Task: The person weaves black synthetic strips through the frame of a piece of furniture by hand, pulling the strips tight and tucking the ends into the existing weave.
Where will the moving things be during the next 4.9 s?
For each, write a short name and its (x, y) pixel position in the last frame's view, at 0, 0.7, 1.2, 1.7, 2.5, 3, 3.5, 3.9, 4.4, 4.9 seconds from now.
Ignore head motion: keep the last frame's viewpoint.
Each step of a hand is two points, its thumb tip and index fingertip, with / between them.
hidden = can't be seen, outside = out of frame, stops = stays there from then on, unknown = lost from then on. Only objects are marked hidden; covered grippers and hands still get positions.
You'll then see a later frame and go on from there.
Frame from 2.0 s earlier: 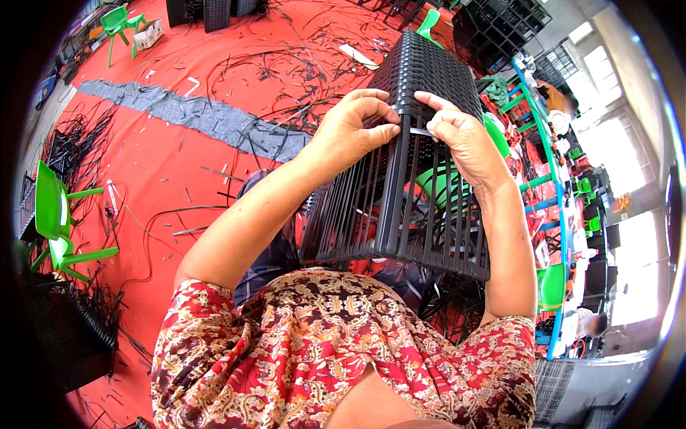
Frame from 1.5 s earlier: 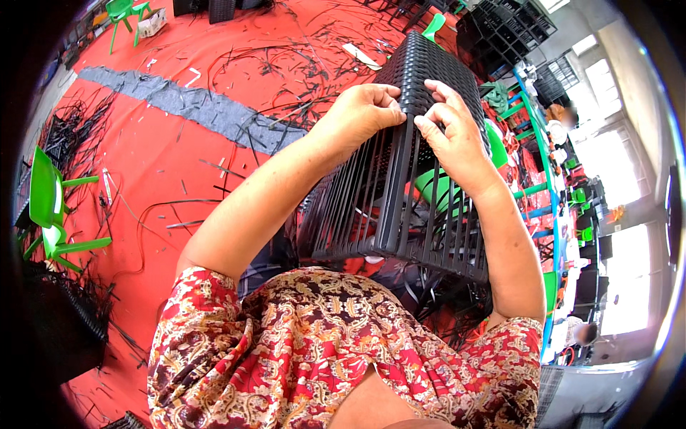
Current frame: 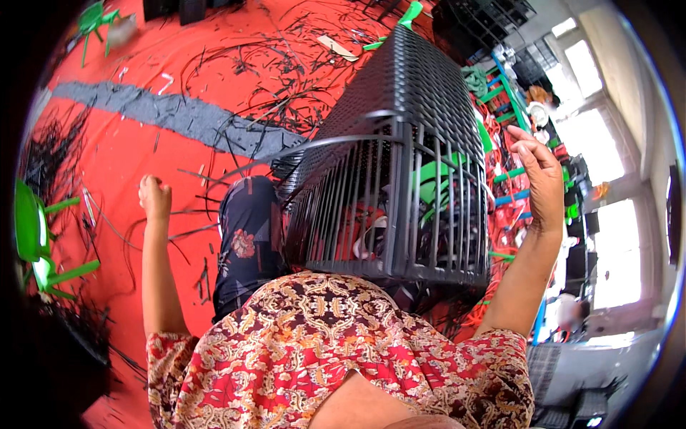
black woven furniture frame: (394, 166) (401, 142) (422, 145) (421, 142) (414, 138) (418, 134) (414, 135) (415, 133) (413, 141) (411, 138)
long black synthetic strip: (311, 146) (403, 124) (421, 126) (398, 115) (428, 124) (426, 121) (421, 123) (425, 125) (409, 120) (407, 111)
left hand: (164, 175)/(159, 173) (224, 74)/(210, 76) (244, 86)/(245, 86) (292, 62)/(283, 69) (408, 120)/(422, 97) (390, 110)/(405, 91) (378, 112)/(404, 102) (372, 110)/(392, 103) (346, 72)/(349, 64) (350, 69)/(335, 82)
right hand: (521, 145)/(512, 145) (478, 177)/(479, 176) (471, 147)/(471, 144) (469, 153)/(471, 146) (454, 133)/(455, 128) (460, 137)/(459, 124) (454, 149)/(458, 135) (449, 159)/(458, 147) (457, 139)/(464, 130) (467, 138)/(470, 133)

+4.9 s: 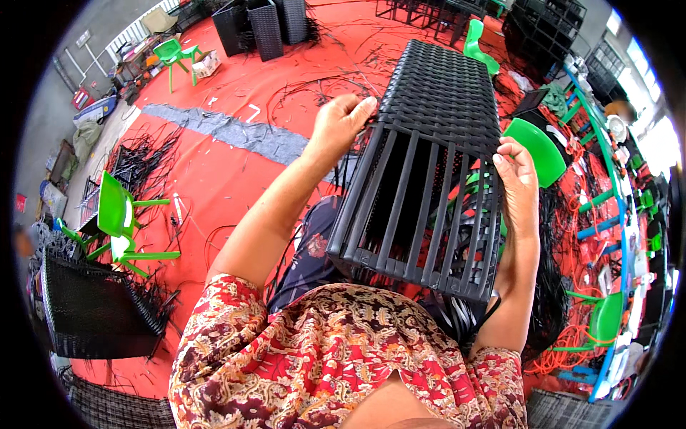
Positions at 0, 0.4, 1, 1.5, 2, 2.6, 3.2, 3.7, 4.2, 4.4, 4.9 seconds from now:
black woven furniture frame: (431, 161) (413, 156) (410, 156) (414, 181) (411, 179) (395, 171) (404, 166) (425, 171) (429, 168) (422, 166) (386, 178)
long black synthetic strip: (431, 136) (418, 136) (461, 145) (447, 150) (444, 154) (414, 147) (460, 174) (508, 185) (516, 165) (504, 303) (429, 226)
left hand: (373, 103)/(365, 117) (350, 98)/(344, 104) (442, 136)/(462, 125) (413, 148)/(448, 129) (411, 152)/(447, 136) (385, 137)/(421, 122) (428, 151)/(464, 144) (454, 159)/(482, 153) (500, 174)/(493, 176) (481, 146)/(474, 156) (360, 92)/(345, 98)
right hand: (497, 157)/(502, 151) (480, 153)/(484, 141) (473, 147)/(471, 139) (447, 159)/(432, 147) (434, 166)/(432, 176) (418, 161)/(410, 166) (457, 175)/(450, 179) (506, 175)/(508, 189) (530, 179)/(529, 171) (600, 251)/(596, 247) (512, 356)/(511, 348)

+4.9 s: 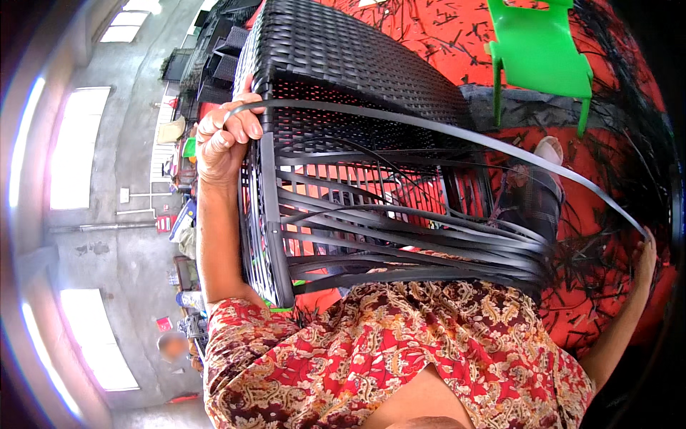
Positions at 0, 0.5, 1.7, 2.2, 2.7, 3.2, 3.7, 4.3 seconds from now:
black woven furniture frame: (348, 150) (331, 141) (388, 95) (376, 97) (382, 103) (379, 110) (375, 107) (382, 100)
long black synthetic strip: (472, 136) (569, 52) outside hidden (483, 53) (479, 69) (440, 47) (427, 49)
left hand: (226, 140)/(238, 140) (378, 53)/(393, 66) outside (414, 16)/outside (439, 69)/(434, 54) (434, 77)/(426, 64) (419, 45)/(418, 46) (406, 82)/(405, 67)

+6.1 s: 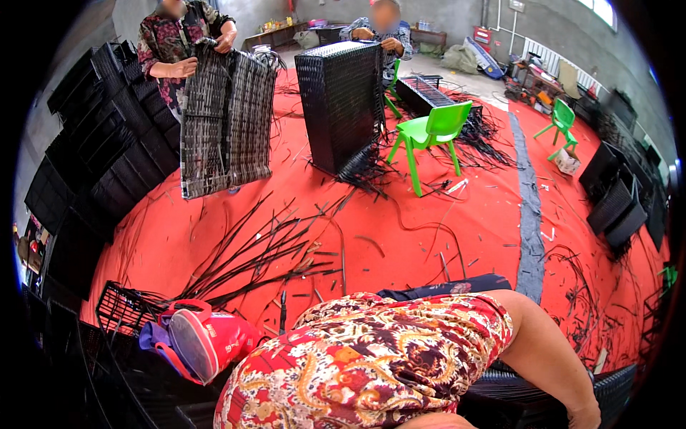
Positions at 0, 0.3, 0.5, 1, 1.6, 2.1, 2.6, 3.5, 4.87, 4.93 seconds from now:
black woven furniture frame: hidden (535, 404) (549, 420) (552, 428) outside outside outside (560, 428) (550, 426) (550, 425)
long black synthetic strip: hidden hidden hidden (581, 426) outside outside outside (580, 424) outside outside

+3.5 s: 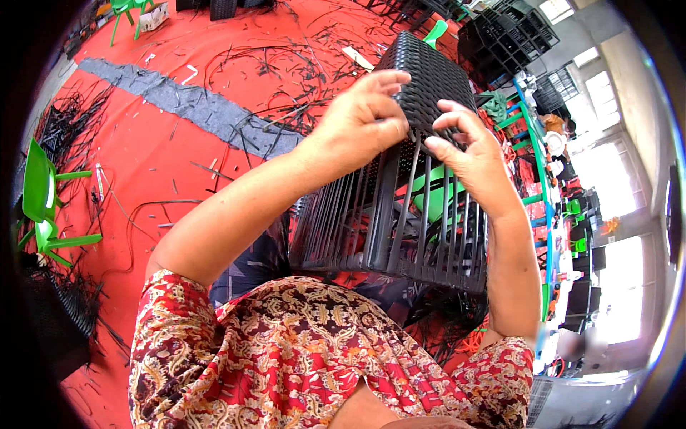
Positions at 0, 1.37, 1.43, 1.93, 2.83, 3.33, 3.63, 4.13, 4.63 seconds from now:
black woven furniture frame: (402, 166) (388, 179) (388, 179) (385, 179) (410, 165) (408, 158) (412, 157) stops
long black synthetic strip: (418, 137) (429, 145) (430, 145) (404, 130) (420, 155) (355, 118) (340, 113) (401, 141) (432, 146)
left hand: (402, 122)/(405, 124) (403, 164)/(404, 139) (404, 166)/(405, 142) (402, 156)/(403, 149) (335, 132)/(335, 139) (162, 124)/(153, 128) (149, 142)/(142, 146) (200, 111)/(195, 98) (383, 130)/(419, 119)
right hand: (429, 141)/(434, 135) (445, 126)/(453, 145) (446, 126)/(453, 145) (414, 129)/(429, 145) (465, 206)/(466, 200) (477, 182)/(474, 181) (471, 175)/(470, 161) (470, 170)/(475, 165) (466, 164)/(469, 158)

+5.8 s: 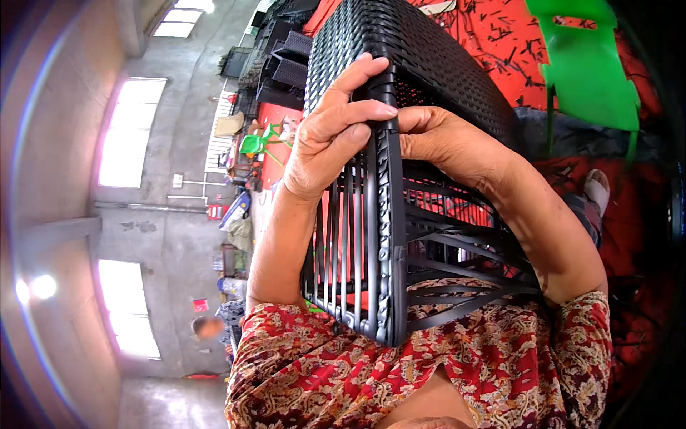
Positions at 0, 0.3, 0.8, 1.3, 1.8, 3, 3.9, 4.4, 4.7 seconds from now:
black woven furniture frame: (394, 166) (388, 176) (399, 158) (457, 114) (482, 126) (458, 130) (451, 128) (451, 134) (451, 134)
long black synthetic strip: (392, 123) (374, 141) (445, 114) (494, 48) hidden outside (231, 76) (510, 22) (529, 65)
left hand: (370, 133)/(389, 112) (349, 145)/(369, 126) (415, 115)/(443, 97) (498, 65)/(490, 58) (496, 51)/(483, 55) outside (623, 73)/(614, 51) outside (474, 89)/(465, 70)
right hand: (383, 143)/(375, 150) (376, 147)/(378, 159) (454, 120)/(463, 125) (516, 69)/(512, 52) unknown

